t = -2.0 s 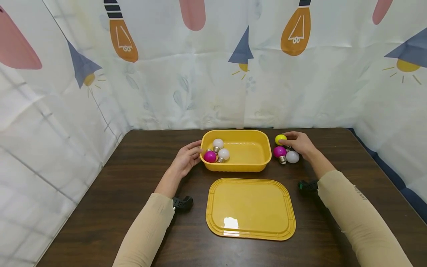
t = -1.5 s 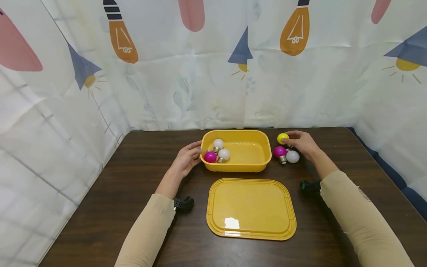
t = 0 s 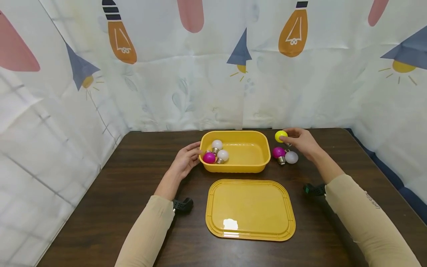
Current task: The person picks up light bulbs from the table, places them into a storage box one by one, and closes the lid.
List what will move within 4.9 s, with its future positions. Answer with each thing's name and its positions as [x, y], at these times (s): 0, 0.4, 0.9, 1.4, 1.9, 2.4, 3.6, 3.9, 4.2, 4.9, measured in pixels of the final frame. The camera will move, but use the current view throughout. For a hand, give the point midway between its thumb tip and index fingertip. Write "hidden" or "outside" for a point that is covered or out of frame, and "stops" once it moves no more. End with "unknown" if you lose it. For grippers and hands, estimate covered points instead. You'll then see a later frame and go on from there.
yellow light bulb: [281, 137] [278, 135] [275, 133] [269, 131] [262, 130] [253, 131] [243, 136] [240, 137] [237, 140] [233, 144]
right hand: [277, 134] [274, 132] [270, 130] [265, 129] [257, 127] [247, 129] [236, 133] [232, 135] [231, 138] [226, 142]

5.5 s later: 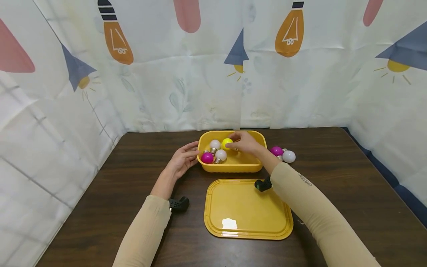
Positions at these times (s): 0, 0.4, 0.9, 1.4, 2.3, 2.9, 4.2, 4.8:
right hand: [220, 144] [219, 145] [220, 146] [221, 143] [227, 140] [232, 138] [258, 134] [266, 137]

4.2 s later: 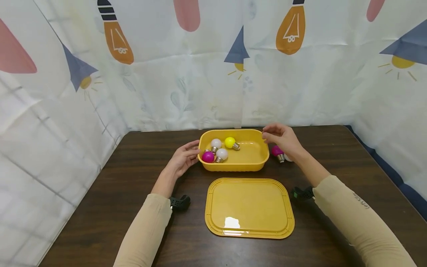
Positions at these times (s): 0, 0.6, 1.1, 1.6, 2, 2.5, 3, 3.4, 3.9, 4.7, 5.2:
white light bulb: [288, 158] [288, 158] [288, 158] [288, 158] [288, 158] [288, 154] [288, 155] [288, 155] [291, 155] [293, 152] [295, 148]
right hand: [259, 133] [267, 136] [277, 140] [286, 142] [289, 145] [286, 150] [284, 153] [285, 153] [287, 152] [289, 150] [291, 146]

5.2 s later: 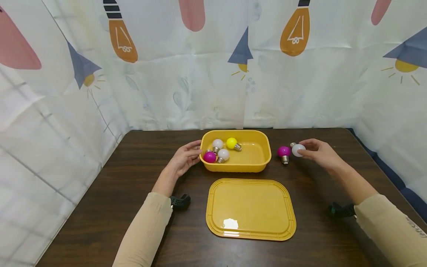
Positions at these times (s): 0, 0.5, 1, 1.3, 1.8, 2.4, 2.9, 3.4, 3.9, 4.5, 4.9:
white light bulb: [298, 150] [297, 147] [293, 143] [291, 141] [289, 138] [278, 137] [268, 137] [260, 138] [254, 139] [244, 141] [240, 142]
right hand: [294, 148] [293, 145] [290, 140] [288, 139] [285, 136] [274, 136] [264, 136] [255, 137] [249, 138] [239, 140] [236, 141]

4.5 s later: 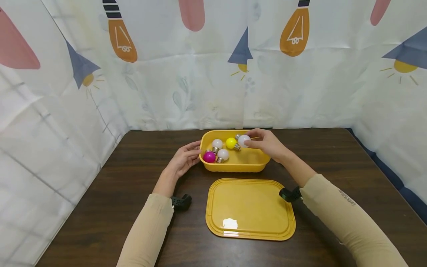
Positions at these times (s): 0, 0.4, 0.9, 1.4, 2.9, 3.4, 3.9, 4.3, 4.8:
white light bulb: [244, 141] [240, 142] [239, 144] [237, 147] [236, 155] stops
right hand: [238, 140] [236, 141] [233, 143] [232, 146] [229, 155] [228, 154] [232, 149] [237, 144] [243, 142]

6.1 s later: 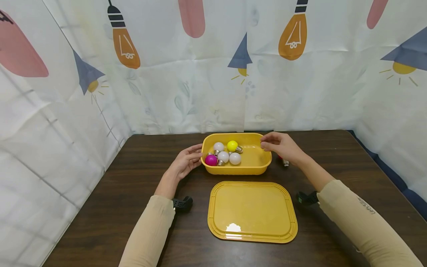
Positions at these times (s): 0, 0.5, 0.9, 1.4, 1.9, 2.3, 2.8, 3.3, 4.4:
magenta light bulb: [286, 162] [286, 162] [286, 162] [286, 162] [286, 162] [286, 162] [283, 155] stops
right hand: [256, 143] [260, 141] [266, 140] [274, 140] [280, 142] [282, 145] [280, 149] stops

